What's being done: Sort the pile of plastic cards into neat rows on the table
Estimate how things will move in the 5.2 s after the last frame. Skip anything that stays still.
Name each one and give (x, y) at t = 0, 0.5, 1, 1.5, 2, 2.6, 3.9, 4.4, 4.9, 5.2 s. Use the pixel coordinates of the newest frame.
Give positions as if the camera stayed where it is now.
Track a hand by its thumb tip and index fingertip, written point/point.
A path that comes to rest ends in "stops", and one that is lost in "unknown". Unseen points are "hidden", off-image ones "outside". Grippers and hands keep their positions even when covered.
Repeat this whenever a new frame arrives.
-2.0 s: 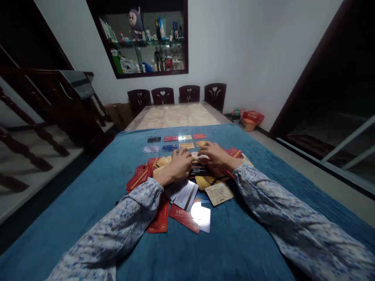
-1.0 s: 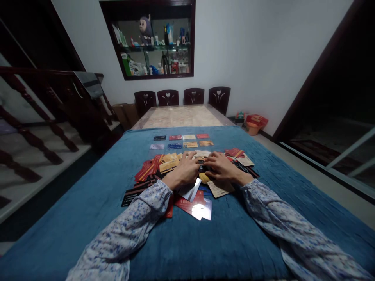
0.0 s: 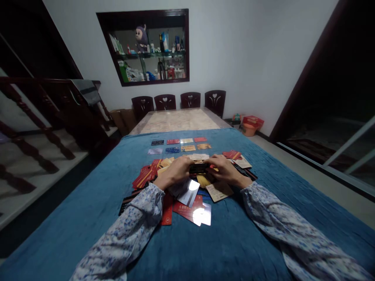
black plastic card: (199, 167) (199, 165) (200, 161) (200, 158) (199, 163) (199, 163) (198, 162) (195, 162) (184, 159) (176, 158)
left hand: (192, 171)/(193, 171) (187, 167)/(191, 169) (187, 164)/(192, 165) (190, 163)/(194, 163) (188, 163)/(193, 157) (187, 166)/(193, 161) (187, 166)/(192, 158) (187, 168)/(189, 161) (176, 166)/(179, 159) (168, 164)/(171, 158)
right hand: (207, 168)/(202, 165) (207, 170)/(205, 169) (204, 169)/(202, 169) (206, 161)/(201, 160) (205, 161)/(202, 160) (205, 162)/(201, 158) (205, 167)/(201, 156) (202, 167)/(198, 156) (192, 165)/(187, 154) (184, 163)/(180, 154)

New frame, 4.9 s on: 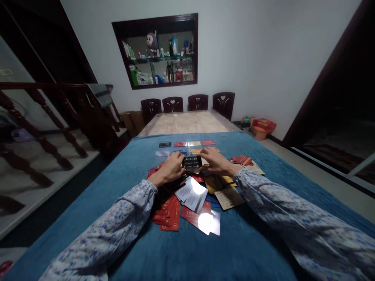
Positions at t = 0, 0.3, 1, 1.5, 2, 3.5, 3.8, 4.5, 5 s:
black plastic card: (192, 162) (184, 160) (169, 150) (165, 145) stops
left hand: (184, 169)/(187, 162) (175, 167)/(179, 161) (163, 157)/(166, 152) (159, 151)/(163, 148) (160, 150)/(163, 147) (160, 150)/(162, 146) (158, 151)/(161, 146) (155, 156)/(158, 150) (150, 167)/(154, 162)
right hand: (200, 169)/(195, 158) (192, 166)/(188, 157) (177, 157)/(176, 150) (172, 151)/(172, 146) (171, 149)/(170, 145) (172, 149)/(173, 145) (173, 148)/(172, 144) (172, 152)/(170, 149) (167, 163)/(162, 158)

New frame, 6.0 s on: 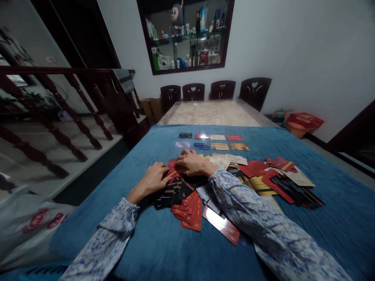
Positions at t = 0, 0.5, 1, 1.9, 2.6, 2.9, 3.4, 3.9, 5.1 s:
red plastic card: (173, 166) (176, 169) (174, 167) (170, 164) (170, 163) (170, 163) (172, 163) (173, 162) (195, 145)
left hand: (171, 176)/(171, 176) (175, 178)/(175, 181) (166, 169)/(171, 169) (164, 169)/(167, 162) (165, 171)/(166, 158) (165, 170)/(167, 159) (166, 169)/(169, 158) (165, 169)/(169, 160) (188, 150)/(189, 144)
right hand: (180, 172)/(177, 170) (180, 174)/(181, 170) (184, 165)/(182, 167) (182, 164)/(174, 158) (181, 164)/(177, 158) (182, 166)/(177, 156) (182, 168)/(178, 158) (181, 169)/(179, 159) (201, 151)/(202, 146)

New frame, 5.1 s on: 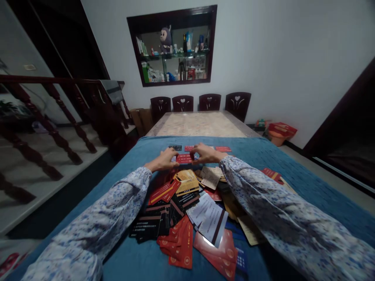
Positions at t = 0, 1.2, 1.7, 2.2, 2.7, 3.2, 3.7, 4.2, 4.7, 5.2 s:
red plastic card: (185, 158) (192, 147) stops
left hand: (178, 164)/(179, 158) (186, 152)/(186, 148) (185, 152)/(186, 150) (184, 152)/(185, 151) (185, 152)/(185, 151) (185, 152)/(186, 150) (184, 151)/(186, 149) (181, 156)/(183, 154) (179, 167)/(182, 164) (182, 179)/(184, 178)
right hand: (192, 165)/(192, 159) (198, 152)/(197, 148) (198, 152)/(197, 150) (197, 152)/(196, 149) (198, 152)/(197, 150) (197, 152)/(197, 150) (198, 150)/(197, 146) (199, 150)/(196, 152) (198, 160)/(196, 162) (195, 177)/(192, 176)

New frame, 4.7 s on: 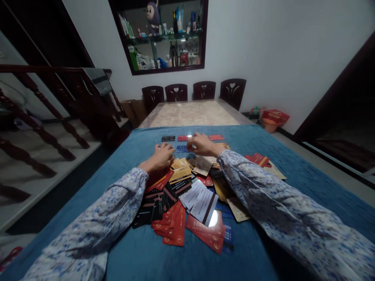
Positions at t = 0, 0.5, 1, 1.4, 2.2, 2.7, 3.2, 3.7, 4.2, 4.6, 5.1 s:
yellow plastic card: (180, 174) (180, 174) (180, 174) (180, 174) (183, 166) (181, 166) (179, 164) (179, 164) (181, 162) (185, 159) (192, 152)
left hand: (172, 158)/(176, 155) (175, 169)/(177, 167) (181, 180)/(179, 179) (184, 180)/(184, 178) (180, 173)/(181, 175) (170, 173)/(179, 163) (169, 171)/(175, 163) (171, 173)/(174, 159) (172, 170)/(176, 157) (175, 166)/(179, 156) (183, 159)/(185, 154)
right hand: (191, 150)/(189, 152) (188, 166)/(185, 165) (189, 178)/(188, 176) (191, 179)/(188, 177) (192, 168)/(188, 171) (190, 163)/(185, 161) (188, 165)/(184, 158) (188, 165)/(182, 154) (190, 166)/(185, 154) (193, 164)/(188, 152) (201, 159)/(200, 154)

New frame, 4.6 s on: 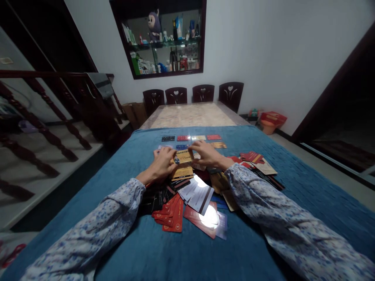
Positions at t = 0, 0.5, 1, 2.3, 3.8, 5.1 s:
yellow plastic card: (183, 157) (190, 150) (197, 146) (200, 145) stops
left hand: (175, 164)/(178, 154) (182, 157)/(184, 152) (189, 153)/(190, 149) (193, 151)/(193, 150) (193, 153)/(195, 153) (205, 174)/(199, 170)
right hand: (192, 162)/(187, 151) (198, 157)/(198, 153) (205, 151)/(204, 149) (207, 150)/(205, 148) (205, 149)/(201, 146) (210, 165)/(200, 163)

